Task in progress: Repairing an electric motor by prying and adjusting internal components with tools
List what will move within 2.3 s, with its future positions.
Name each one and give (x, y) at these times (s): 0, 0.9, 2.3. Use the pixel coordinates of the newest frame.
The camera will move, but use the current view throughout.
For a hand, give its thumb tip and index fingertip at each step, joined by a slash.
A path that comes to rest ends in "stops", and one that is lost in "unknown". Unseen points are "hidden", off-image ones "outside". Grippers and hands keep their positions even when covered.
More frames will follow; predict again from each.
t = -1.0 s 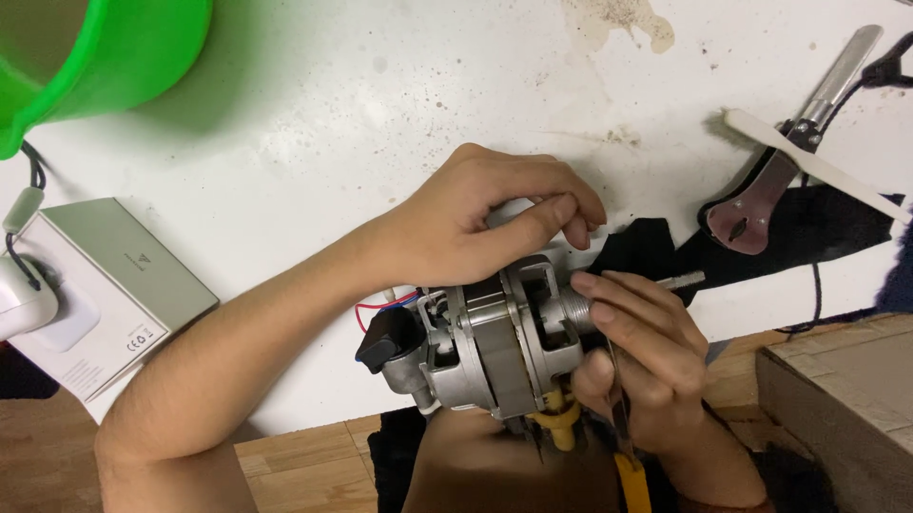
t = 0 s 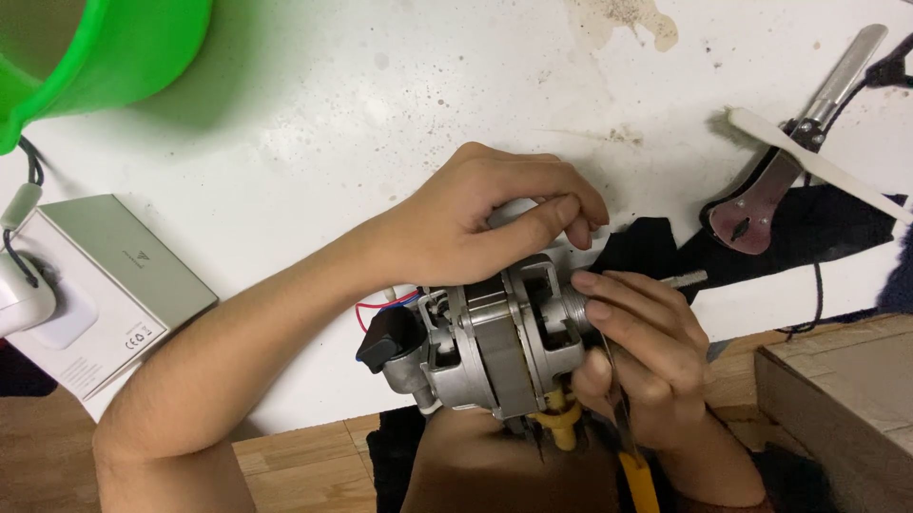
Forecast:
yellow-handled utility knife: (629, 445) (660, 441) (659, 396)
right hand: (592, 358)/(604, 337) (625, 366)/(635, 342) (626, 337)/(621, 341)

